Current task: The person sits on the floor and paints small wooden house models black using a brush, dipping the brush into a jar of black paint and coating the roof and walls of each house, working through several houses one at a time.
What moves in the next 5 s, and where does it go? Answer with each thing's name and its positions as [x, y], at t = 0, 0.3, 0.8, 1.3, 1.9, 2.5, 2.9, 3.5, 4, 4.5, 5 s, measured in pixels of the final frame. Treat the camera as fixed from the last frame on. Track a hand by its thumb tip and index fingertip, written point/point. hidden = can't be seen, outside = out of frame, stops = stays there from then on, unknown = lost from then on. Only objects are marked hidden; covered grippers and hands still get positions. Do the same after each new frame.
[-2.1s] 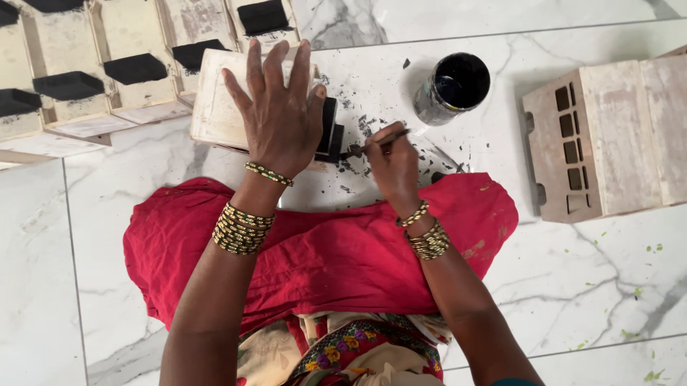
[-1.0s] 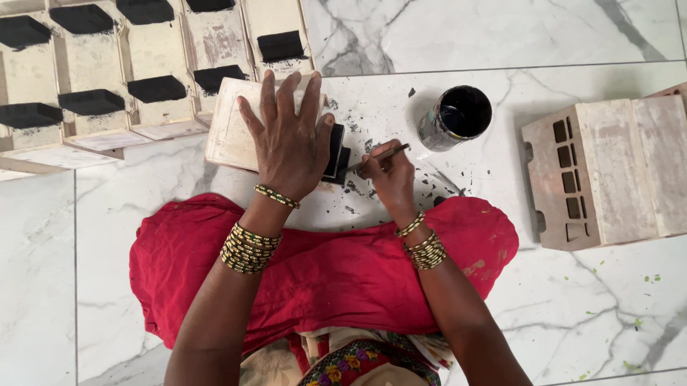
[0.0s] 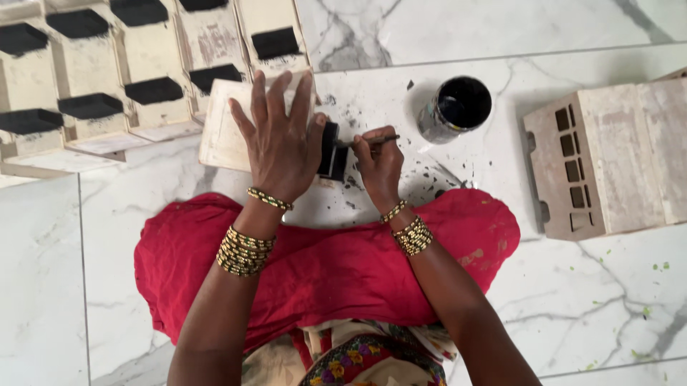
wooden house model with two black blocks: [268, 131] [270, 130] [267, 136] [267, 139] [262, 145] [254, 149] [289, 148] [304, 160] [305, 155] [297, 151] [286, 158]
thin paintbrush: [367, 142] [356, 165] [375, 162] [372, 164] [381, 167] [402, 147] [464, 122] [407, 131] [404, 158] [453, 177] [524, 96]
left hand: [322, 118]/[307, 76] [320, 118]/[306, 76] [313, 129]/[295, 80] [292, 130]/[278, 80] [287, 134]/[276, 82] [238, 150]/[233, 95] [222, 178]/[199, 141] [243, 181]/[227, 146] [246, 173]/[232, 137] [215, 155]/[202, 131] [325, 195]/[310, 168]
right hand: [358, 137]/[368, 140] [346, 166]/[348, 165] [368, 161]/[372, 160] [367, 161]/[371, 164] [375, 163]/[380, 165] [405, 143]/[411, 144] [482, 126]/[482, 124] [406, 133]/[413, 132] [392, 157]/[393, 158] [447, 171]/[462, 171] [527, 94]/[540, 95]

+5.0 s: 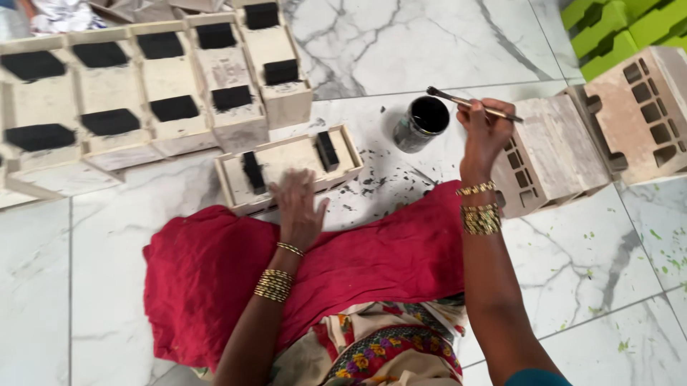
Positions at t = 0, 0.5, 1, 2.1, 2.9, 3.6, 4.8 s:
wooden house model with two black blocks: [290, 168] [279, 189] [280, 187] [280, 166] [282, 166] stops
thin paintbrush: [474, 105] [453, 118] [437, 121] [432, 149] [384, 164] [365, 153] [367, 151]
left hand: [326, 200]/[312, 176] [298, 216]/[294, 212] [300, 212]/[297, 208] [203, 173]/[200, 162] [210, 185]/[217, 190] [214, 185]/[221, 191] [215, 186]/[222, 189]
right hand: [477, 103]/[484, 104] [454, 115]/[458, 117] [435, 119]/[439, 119] [440, 149]/[435, 148] [384, 161]/[386, 161] [366, 148]/[370, 148] [368, 146]/[372, 147]

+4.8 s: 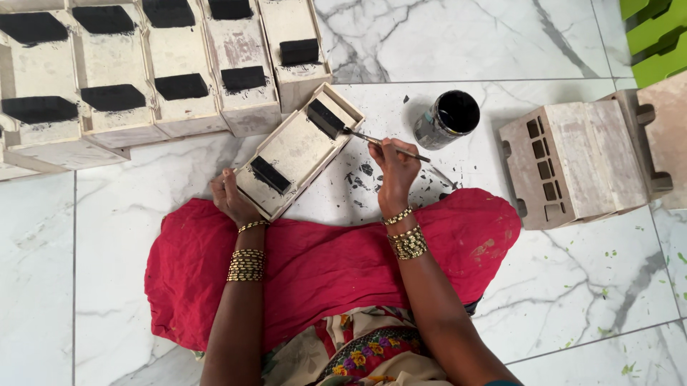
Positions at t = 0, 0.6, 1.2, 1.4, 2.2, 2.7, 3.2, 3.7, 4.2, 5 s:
wooden house model with two black blocks: [298, 151] [297, 151] [297, 149] [297, 150] [293, 150] [264, 163] [278, 153] [284, 168] [293, 176] [360, 194]
thin paintbrush: [385, 145] [383, 143] [383, 142] [384, 146] [428, 120] [395, 132] [417, 118] [426, 119] [431, 117] [449, 113]
left hand: [222, 169]/[230, 173] [223, 167]/[230, 172] [222, 167]/[230, 172] [222, 167]/[229, 172] [238, 184]/[226, 173] [192, 166]/[183, 153] [310, 181]/[299, 163] [312, 196]/[309, 193] [317, 207]/[312, 199] [331, 168]/[333, 161]
right hand: [387, 141]/[391, 142] [385, 137]/[387, 139] [386, 139]/[390, 140] [384, 144]/[389, 145] [430, 116]/[439, 115] [396, 130]/[402, 126] [423, 118]/[428, 114] [432, 115]/[435, 112] [440, 113]/[439, 112] [462, 115]/[458, 112]

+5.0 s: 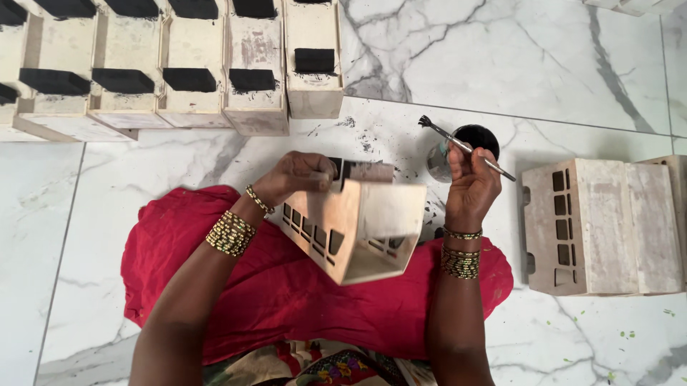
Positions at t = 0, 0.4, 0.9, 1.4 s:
wooden house model with two black blocks: [352, 218] [355, 194] [354, 187] [310, 157]
thin paintbrush: [467, 148] [483, 170] [440, 163] [468, 162]
left hand: [327, 186]/[331, 178] [336, 156]/[339, 154] [377, 213]/[359, 146] [271, 119]/[290, 110]
right hand: [481, 153]/[477, 149] [500, 178]/[496, 172] [464, 173]/[465, 168] [486, 173]/[491, 167]

